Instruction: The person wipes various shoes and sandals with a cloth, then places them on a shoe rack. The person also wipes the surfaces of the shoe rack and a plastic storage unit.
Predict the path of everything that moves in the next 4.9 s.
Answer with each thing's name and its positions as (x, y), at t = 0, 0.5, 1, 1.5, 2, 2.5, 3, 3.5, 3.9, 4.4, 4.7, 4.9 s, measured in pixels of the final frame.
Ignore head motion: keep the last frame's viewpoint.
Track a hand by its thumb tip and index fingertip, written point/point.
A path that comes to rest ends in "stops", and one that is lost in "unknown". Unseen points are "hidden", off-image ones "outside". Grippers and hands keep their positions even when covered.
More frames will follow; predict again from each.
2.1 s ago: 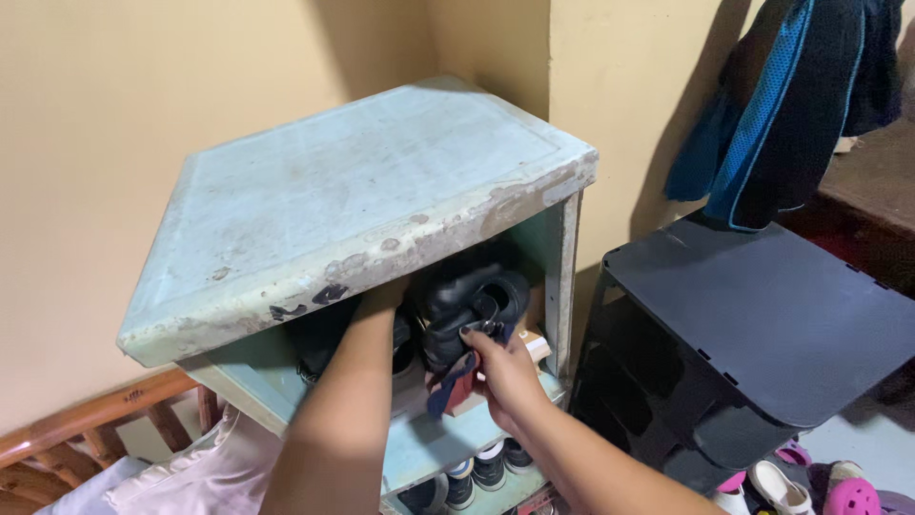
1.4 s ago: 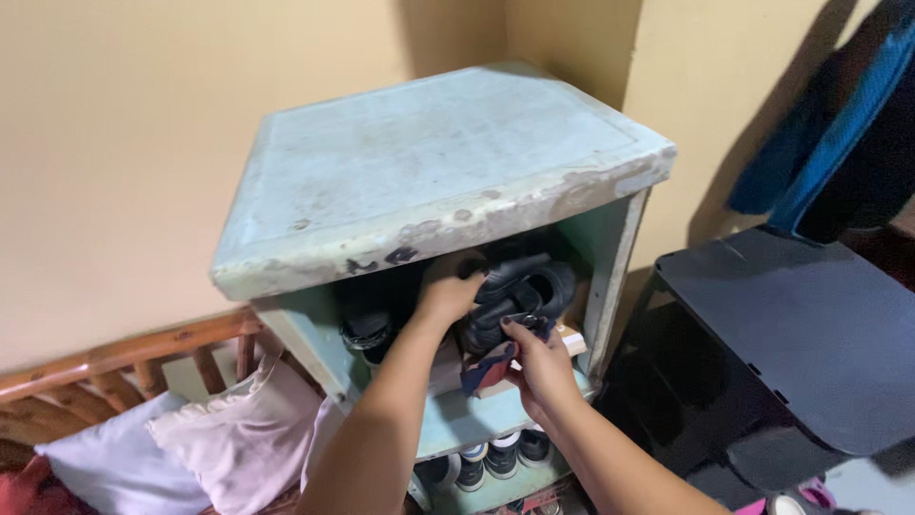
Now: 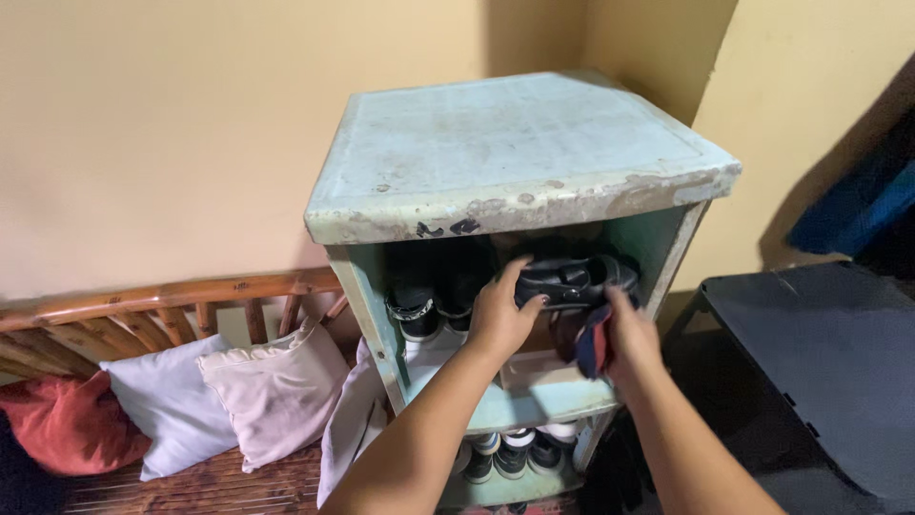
navy and red cloth: (588, 340) (567, 350) (563, 350) (562, 329) (564, 337) (568, 382) (614, 369) (649, 350) (755, 175) (495, 218) (431, 323) (558, 314)
left hand: (545, 300)/(532, 259) (519, 212)/(507, 209) (509, 186)/(489, 179) (505, 184)/(479, 172) (525, 236)/(488, 215) (551, 287)/(524, 245) (549, 300)/(521, 254) (547, 336)/(509, 275) (410, 340)/(343, 309) (395, 342)/(354, 302) (409, 362)/(381, 318) (395, 372)/(371, 332)
right hand: (613, 287)/(603, 296) (588, 300)/(577, 305) (590, 298)/(574, 309) (585, 276)/(571, 291) (592, 286)/(581, 298) (573, 347)/(566, 347) (631, 358)/(620, 361) (633, 368)/(657, 321) (712, 218)/(766, 164) (493, 279)/(489, 229) (462, 382)/(441, 335) (540, 354)/(543, 311)

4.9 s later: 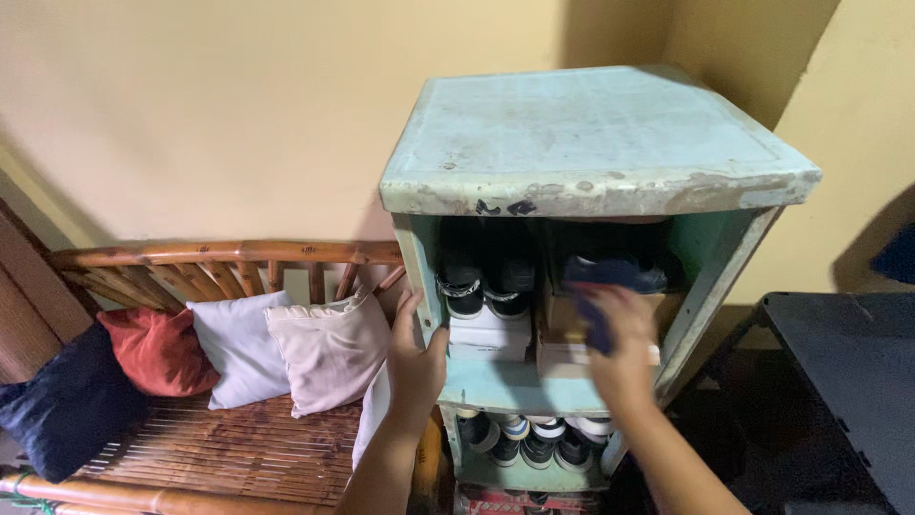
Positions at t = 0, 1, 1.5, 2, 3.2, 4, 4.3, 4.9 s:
navy and red cloth: (608, 293) (486, 368) (478, 359) (577, 396) (509, 405) (593, 460) (594, 430) (477, 415)
left hand: (442, 331)/(423, 293) (465, 411)/(441, 379) (475, 396)/(464, 377) (512, 427)/(497, 401) (495, 452)/(477, 407) (494, 469)/(481, 430) (513, 463)/(500, 427) (456, 427)/(450, 411)
right hand: (584, 331)/(591, 288) (474, 389)/(469, 369) (487, 390)/(476, 357) (592, 444)/(575, 397) (507, 452)/(503, 412) (581, 470)/(581, 464) (600, 423)/(588, 419) (478, 422)/(470, 430)

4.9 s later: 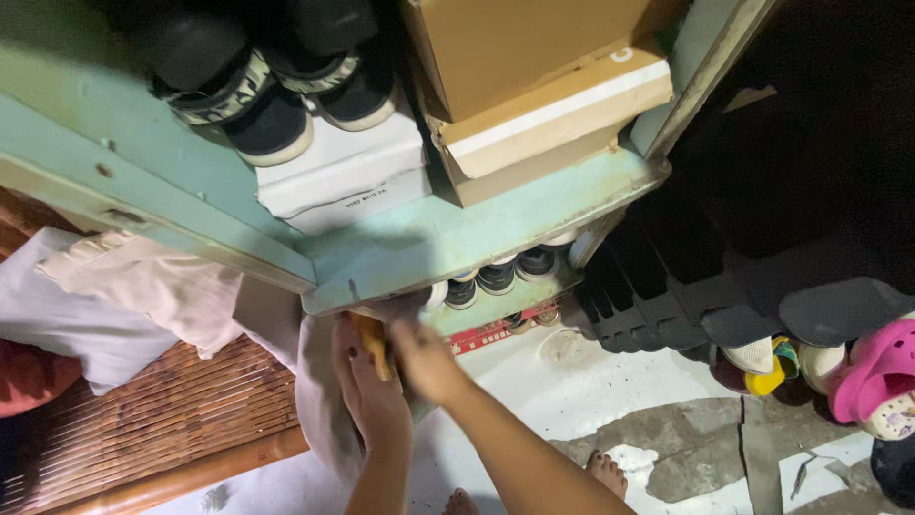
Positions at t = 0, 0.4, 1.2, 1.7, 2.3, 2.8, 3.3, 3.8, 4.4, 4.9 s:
navy and red cloth: (397, 312) (553, 366) hidden hidden hidden hidden hidden hidden hidden outside
left hand: (364, 355)/(349, 330) (507, 406)/(486, 362) unknown
right hand: (402, 325)/(398, 334) (578, 386)/(562, 370) unknown

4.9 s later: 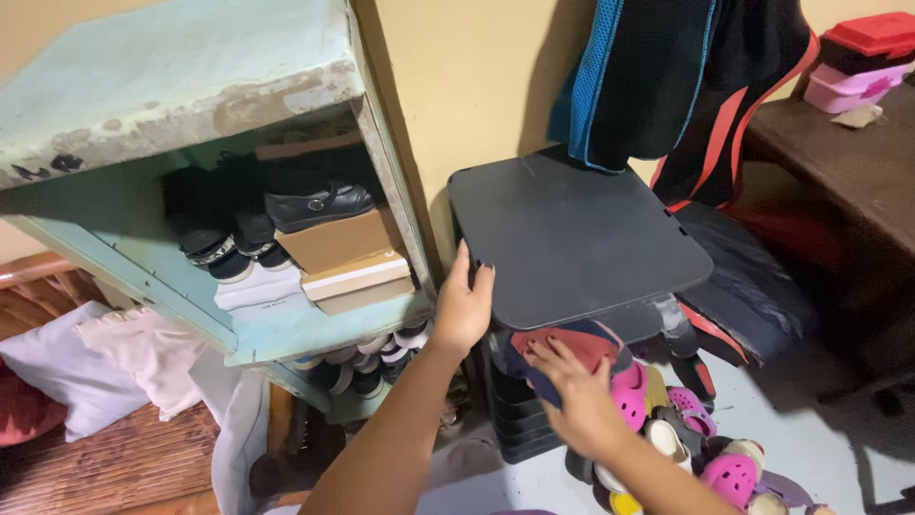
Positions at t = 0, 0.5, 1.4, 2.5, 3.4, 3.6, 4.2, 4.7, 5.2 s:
navy and red cloth: (568, 355) (520, 353) (532, 380) (700, 339) (509, 281) (481, 272) (529, 303) (587, 340) (633, 336)
left hand: (491, 266)/(466, 237) (491, 266)/(467, 236) (477, 274)/(460, 247) (523, 302)/(463, 264) (526, 309)/(462, 273) (525, 310)/(463, 274) (520, 310)/(459, 267) (521, 295)/(468, 257) (554, 333)/(532, 280)
right hand: (549, 401)/(529, 355) (523, 359)/(523, 317) (566, 385)/(552, 364) (686, 359)/(687, 338) (548, 309)/(557, 299) (537, 311)/(545, 297) (519, 330)/(524, 302) (555, 369)/(550, 341) (595, 353)/(596, 322)

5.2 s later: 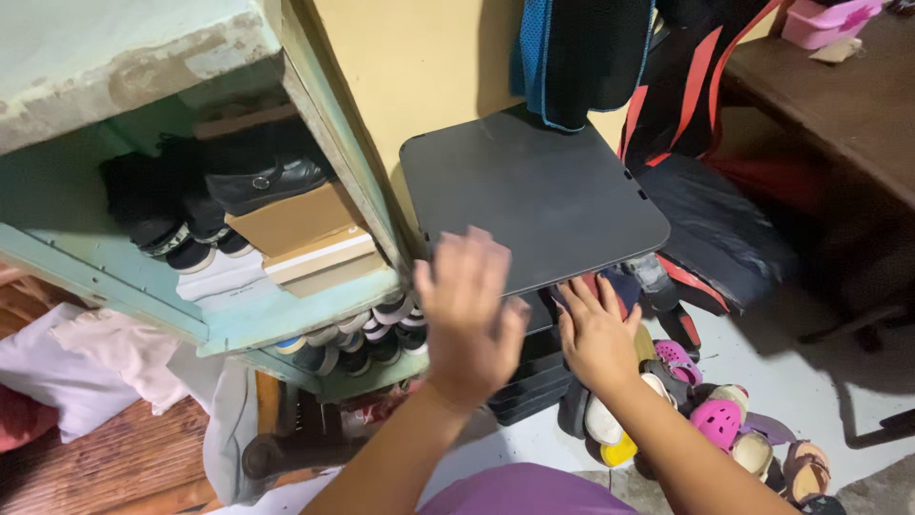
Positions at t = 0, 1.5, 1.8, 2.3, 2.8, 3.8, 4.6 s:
navy and red cloth: (603, 293) (602, 324) (521, 366) (583, 397) (597, 424) (541, 459) (606, 320)
black plastic tiered shoe rack: (532, 240) (532, 240) (532, 240) (532, 240) (532, 240) (532, 240) (552, 241)
left hand: (511, 298)/(482, 244) (499, 323)/(526, 281) (509, 329)/(530, 287) (510, 338)/(530, 289) (511, 397)/(508, 345) (495, 406)/(507, 370) (460, 317)/(454, 282)
right hand: (565, 314)/(566, 282) (580, 332)/(582, 326) (499, 399)/(501, 393) (577, 433)/(569, 423) (598, 404)/(596, 400) (522, 451)/(526, 446) (615, 290)/(600, 305)

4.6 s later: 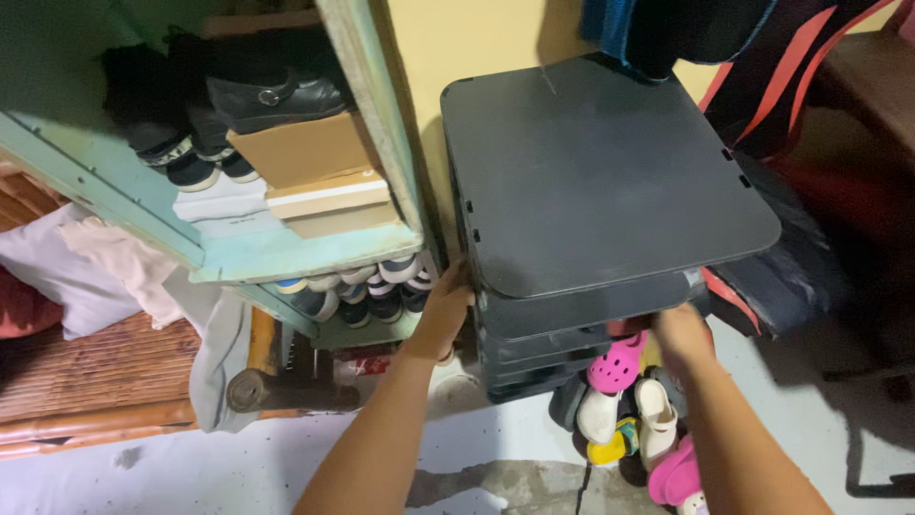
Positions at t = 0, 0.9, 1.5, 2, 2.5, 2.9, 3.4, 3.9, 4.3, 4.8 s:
navy and red cloth: (636, 323) (604, 336) (586, 343) (582, 320) (550, 328) (535, 382) (551, 388) (532, 390) (537, 382) (579, 391)
black plastic tiered shoe rack: (593, 222) (602, 202) (581, 276) stops
left hand: (468, 294)/(468, 252) (471, 287)/(478, 245) (462, 345)/(458, 320) (496, 345)/(490, 322) (489, 404)/(455, 378) (460, 489)/(441, 471) outside/(458, 509) (498, 481)/(490, 474) (470, 474)/(460, 469) (507, 430)/(501, 421)
right hand: (654, 290)/(632, 305) (636, 297)/(632, 290) (605, 327)/(602, 318) (568, 353)/(561, 326) (550, 363)/(536, 339) (549, 407)/(539, 397) (562, 407)/(552, 395) (542, 409)/(534, 400) (547, 401)/(538, 392) (589, 412)/(579, 404)

